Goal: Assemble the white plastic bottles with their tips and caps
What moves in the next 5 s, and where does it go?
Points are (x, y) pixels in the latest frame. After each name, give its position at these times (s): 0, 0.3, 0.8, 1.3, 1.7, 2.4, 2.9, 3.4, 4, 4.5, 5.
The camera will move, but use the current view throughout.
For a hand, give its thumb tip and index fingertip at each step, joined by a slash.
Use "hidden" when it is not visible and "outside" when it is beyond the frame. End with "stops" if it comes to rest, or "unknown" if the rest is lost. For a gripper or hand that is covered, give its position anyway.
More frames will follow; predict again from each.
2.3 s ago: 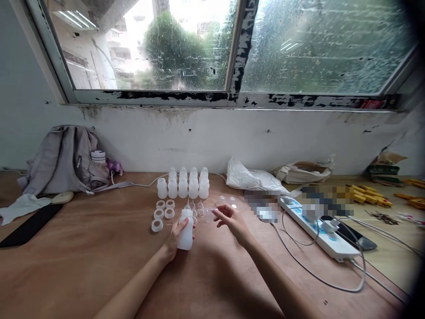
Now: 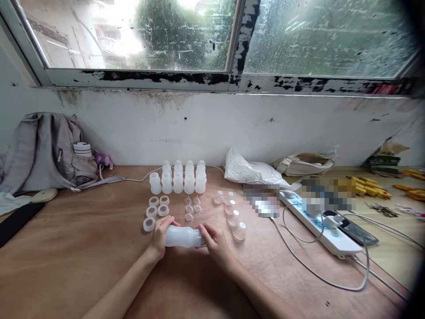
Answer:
white plastic bottle with tip: (182, 237) (183, 238) (181, 237) (182, 237) (184, 241) (188, 245) (190, 244) (189, 243) (187, 235) (192, 234) (195, 224)
clear bottle cap: (201, 238) (202, 239) (204, 238) (206, 240) (210, 247) (212, 250) (214, 248) (213, 246) (207, 231) (213, 225) (208, 212)
left hand: (174, 216)/(178, 228) (174, 218)/(177, 230) (173, 217)/(175, 228) (174, 217)/(175, 228) (177, 220)/(179, 231) (180, 224)/(181, 234) (185, 226)/(187, 235) (187, 230)/(188, 233) (186, 228)/(189, 229) (191, 234)/(193, 229) (187, 233)/(188, 221)
right hand: (200, 226)/(195, 234) (200, 227)/(195, 235) (198, 225)/(194, 236) (203, 222)/(196, 236) (209, 216)/(201, 234) (207, 219)/(203, 236) (204, 221)/(204, 235) (206, 218)/(204, 231) (209, 222)/(203, 216) (208, 223)/(210, 212) (191, 233)/(195, 220)

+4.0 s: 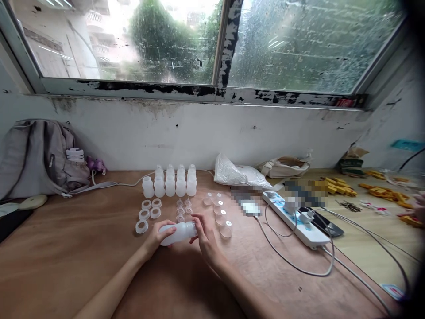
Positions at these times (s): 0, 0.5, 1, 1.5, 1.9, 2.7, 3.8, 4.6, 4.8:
white plastic bottle with tip: (177, 233) (181, 232) (185, 222) (209, 175) (203, 177) stops
clear bottle cap: (195, 229) (200, 223) (196, 211) (220, 168) (204, 167) stops
white screw ring: (141, 227) (141, 227) (141, 227) (141, 227) (141, 227) (141, 227) (165, 222) (178, 230) (180, 232)
clear silicone tip: (180, 218) (180, 218) (180, 218) (180, 218) (180, 218) (180, 218) (184, 220) (183, 234) (183, 234)
left hand: (177, 227)/(180, 229) (181, 233)/(184, 229) (177, 232)/(179, 221) (174, 226)/(177, 219) (174, 231)/(180, 222) (174, 232)/(182, 224) (167, 217)/(167, 215) (178, 224)/(179, 225) (179, 226)/(181, 226)
right hand: (197, 220)/(192, 216) (196, 222)/(198, 212) (180, 231)/(185, 219) (207, 176)/(212, 172) (200, 180)/(205, 174) (203, 187)/(206, 179) (186, 223)/(186, 219) (183, 239)/(182, 226) (185, 236)/(184, 225)

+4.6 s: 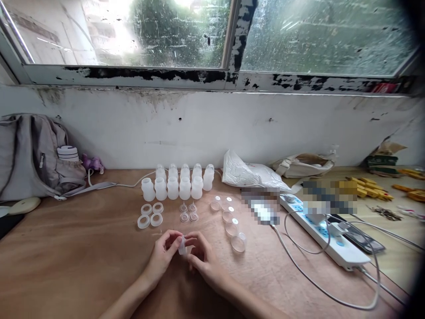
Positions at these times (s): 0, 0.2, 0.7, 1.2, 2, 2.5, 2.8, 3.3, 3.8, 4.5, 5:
white screw ring: (181, 245) (183, 248) (185, 250) (186, 254) (186, 245) (186, 246) (185, 248) (185, 250) (184, 253) (185, 250) (185, 255)
left hand: (181, 238)/(183, 238) (183, 240)/(184, 239) (185, 243)/(186, 240) (187, 250)/(189, 243) (184, 246)/(186, 244) (186, 250)/(186, 243) (183, 251)/(184, 246) (185, 251)/(185, 248) (186, 248)/(183, 252) (182, 253)/(183, 249) (182, 252)/(182, 253)
right hand: (188, 257)/(187, 241) (190, 255)/(188, 240) (190, 248)/(188, 241) (189, 244)/(190, 240) (189, 243)/(187, 239) (187, 247)/(186, 243) (186, 250)/(186, 246) (185, 250)/(187, 248) (187, 246)/(187, 252) (187, 250)/(188, 251) (186, 250)/(189, 254)

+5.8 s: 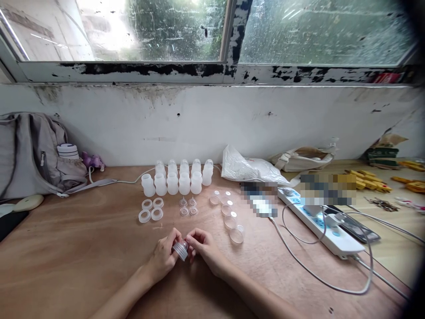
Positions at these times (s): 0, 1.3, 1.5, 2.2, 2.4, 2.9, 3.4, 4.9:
white plastic bottle: (147, 185) (135, 188) (157, 219) (190, 237) (185, 235) (181, 234) (184, 239) (188, 247)
white screw ring: (181, 251) (183, 245) (187, 238) (202, 228) (197, 227) (196, 228) (200, 234) (198, 226)
clear silicone tip: (185, 246) (188, 242) (192, 236) (207, 224) (202, 224) (202, 224) (207, 234) (202, 220)
left hand: (181, 245)/(180, 246) (135, 189)/(128, 186) (154, 216)/(145, 202) (195, 249)/(194, 224) (190, 246)/(186, 223) (185, 243)/(183, 225) (183, 246)/(185, 227) (188, 238)/(199, 242)
right hand: (187, 236)/(187, 242) (190, 232)/(192, 239) (196, 227)/(196, 233) (211, 217)/(209, 221) (205, 222)/(203, 219) (203, 227)/(199, 219) (206, 221)/(210, 239) (203, 238)/(198, 217)

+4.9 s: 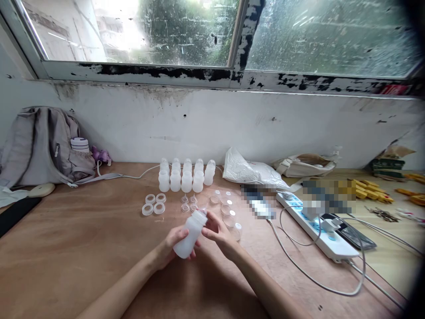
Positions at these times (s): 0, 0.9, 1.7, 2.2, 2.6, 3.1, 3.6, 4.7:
white plastic bottle: (188, 237) (199, 257) (186, 223) (182, 219) (180, 220) (183, 230) (184, 237) (191, 250)
clear bottle cap: (236, 231) (236, 231) (236, 229) (215, 208) (209, 214) (208, 226) (208, 235) (212, 244)
white screw ring: (199, 219) (207, 231) (196, 215) (194, 213) (194, 216) (201, 227) (202, 234) (208, 244)
clear silicone tip: (203, 214) (210, 224) (201, 212) (200, 209) (201, 214) (208, 226) (208, 234) (213, 242)
left hand: (188, 229)/(198, 235) (204, 269)/(209, 266) (190, 231)/(185, 215) (181, 226)/(179, 214) (180, 227)/(178, 214) (184, 237)/(186, 222) (186, 244)/(188, 228) (194, 261)/(193, 242)
right hand: (203, 230)/(198, 211) (201, 230)/(201, 230) (233, 222)/(235, 218) (221, 210)/(220, 206) (216, 208)/(215, 213) (211, 212)/(218, 234) (208, 218)/(205, 232) (212, 228)/(212, 243)

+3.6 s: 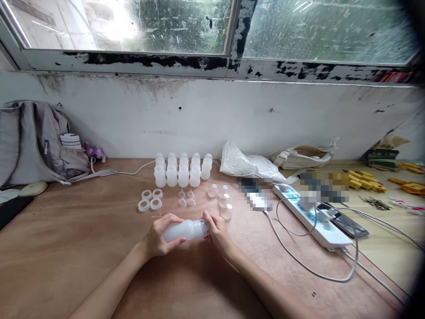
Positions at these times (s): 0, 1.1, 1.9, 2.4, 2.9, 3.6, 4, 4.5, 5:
white plastic bottle: (181, 231) (188, 245) (189, 238) (161, 188) (143, 176) (148, 175) stops
clear bottle cap: (205, 229) (208, 237) (212, 240) (172, 173) (140, 166) (146, 165) stops
white screw ring: (199, 229) (204, 238) (205, 239) (169, 178) (142, 171) (147, 169) stops
clear silicone tip: (205, 229) (209, 236) (213, 240) (172, 172) (140, 165) (146, 164) stops
white screw ring: (155, 204) (155, 204) (155, 204) (155, 204) (155, 204) (155, 205) (168, 207) (185, 204) (185, 205)
left hand: (183, 239)/(184, 223) (190, 255)/(190, 237) (187, 242)/(189, 231) (160, 194)/(164, 187) (149, 180)/(145, 172) (156, 202)/(157, 195) (169, 210)/(168, 211) (187, 206)/(187, 211) (186, 206)/(183, 200)
right hand: (204, 212)/(201, 226) (208, 222)/(209, 237) (206, 212)/(202, 228) (205, 211)/(202, 224) (199, 214)/(201, 227) (198, 212)/(199, 223) (195, 202)/(194, 194) (195, 202)/(194, 198) (193, 210)/(192, 207)

